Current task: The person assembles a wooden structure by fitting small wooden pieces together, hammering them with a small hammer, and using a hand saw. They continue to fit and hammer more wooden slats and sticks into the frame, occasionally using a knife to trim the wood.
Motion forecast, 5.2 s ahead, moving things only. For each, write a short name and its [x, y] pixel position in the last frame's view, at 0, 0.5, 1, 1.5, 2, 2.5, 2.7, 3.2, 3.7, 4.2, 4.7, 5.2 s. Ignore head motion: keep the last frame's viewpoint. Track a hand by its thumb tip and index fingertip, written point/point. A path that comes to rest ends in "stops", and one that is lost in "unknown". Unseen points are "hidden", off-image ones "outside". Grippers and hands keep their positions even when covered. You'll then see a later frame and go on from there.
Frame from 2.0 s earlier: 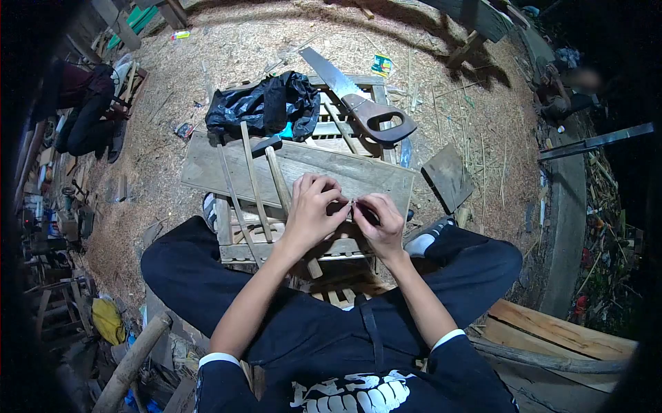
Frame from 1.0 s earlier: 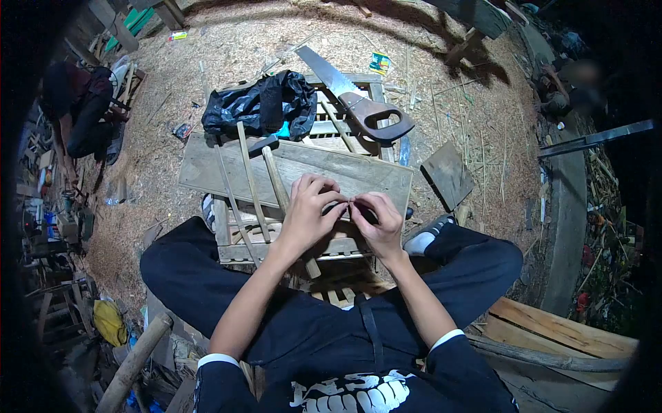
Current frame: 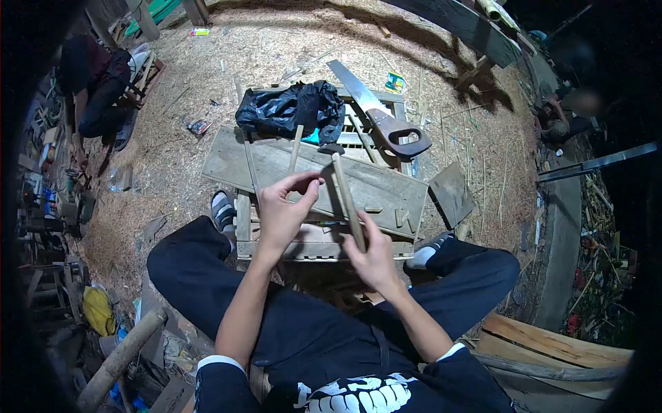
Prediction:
small hammer with wooden handle: [348, 200] [415, 181] [405, 198] [408, 199] [405, 198] [404, 198] [404, 199] [403, 199] [403, 199] [403, 199] [403, 199] [408, 203]
left hand: [315, 180]/[318, 168] [361, 195]/[358, 185] [369, 204]/[369, 198] [371, 204]/[369, 193] [368, 206]/[365, 201] stops
right hand: [348, 234]/[357, 209] [405, 204]/[408, 182] [401, 208]/[402, 203] [404, 210]/[403, 204] [402, 209]/[401, 203] [401, 210]/[400, 204] [401, 210]/[401, 204] [401, 210]/[401, 204] [401, 211]/[400, 203] [401, 210]/[400, 203] [401, 210]/[399, 203] [403, 215]/[405, 203]

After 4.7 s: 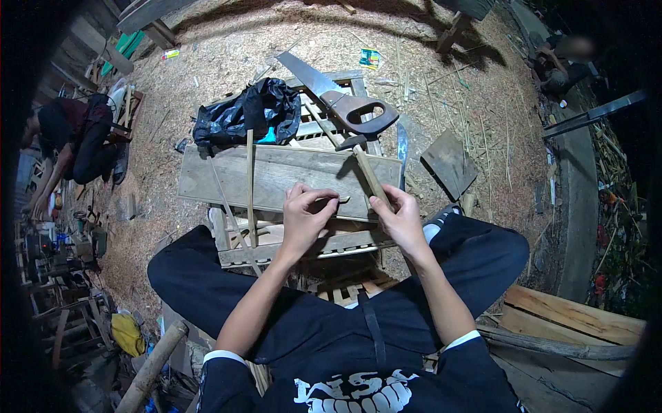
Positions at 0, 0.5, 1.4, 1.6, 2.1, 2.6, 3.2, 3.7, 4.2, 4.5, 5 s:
small hammer with wooden handle: [373, 183] [374, 187] [365, 221] [364, 223] [366, 223] [365, 222] [365, 221] [365, 223] [367, 221] [367, 221] [371, 217]
right hand: [369, 196]/[371, 187] [368, 202]/[373, 188] [364, 230]/[369, 209] [364, 230]/[369, 210] [365, 231]/[371, 211] [364, 229]/[371, 211] [364, 229]/[368, 212] [364, 230]/[370, 214] [366, 230]/[372, 211] stops

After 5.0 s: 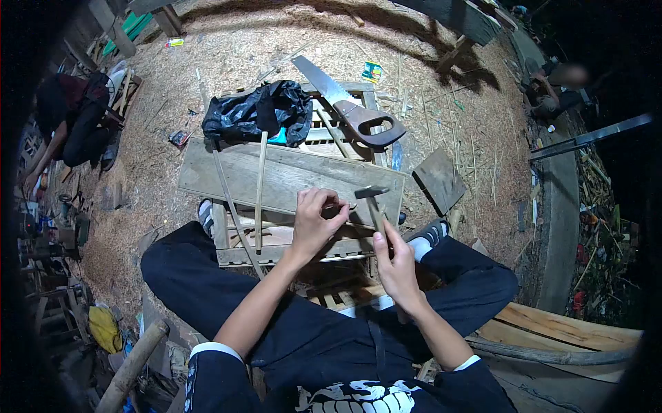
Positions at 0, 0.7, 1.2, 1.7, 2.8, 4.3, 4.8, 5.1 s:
small hammer with wooden handle: [380, 224] [371, 228] [369, 228] [376, 224] [381, 223] [385, 218] [387, 199] [386, 199]
right hand: [377, 232]/[381, 215] [371, 236]/[374, 217] [368, 237]/[372, 218] [376, 232]/[380, 214] [379, 233]/[382, 215] [381, 226]/[385, 208] [384, 200]/[385, 189] [376, 201]/[382, 186]

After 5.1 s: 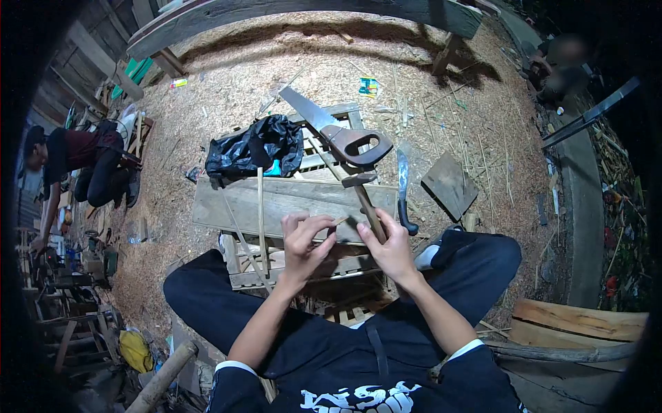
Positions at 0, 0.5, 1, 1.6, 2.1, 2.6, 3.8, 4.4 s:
small hammer with wooden handle: [372, 217] [372, 217] [376, 213] [373, 220] [378, 224] [367, 230] [364, 233] [361, 236]
small wooden piece: [340, 221] [345, 220] [343, 222] [353, 228] [349, 222] [348, 219] stops
left hand: [331, 232]/[330, 222] [336, 229]/[334, 218] [338, 227]/[335, 220] [349, 235]/[344, 224] [344, 226]/[340, 218] stops
right hand: [361, 220]/[369, 204] [349, 230]/[354, 213] [366, 214]/[368, 206] [363, 224]/[369, 214] [370, 225]/[369, 218] [365, 233]/[370, 217] [365, 238]/[365, 215] [363, 241]/[364, 215]

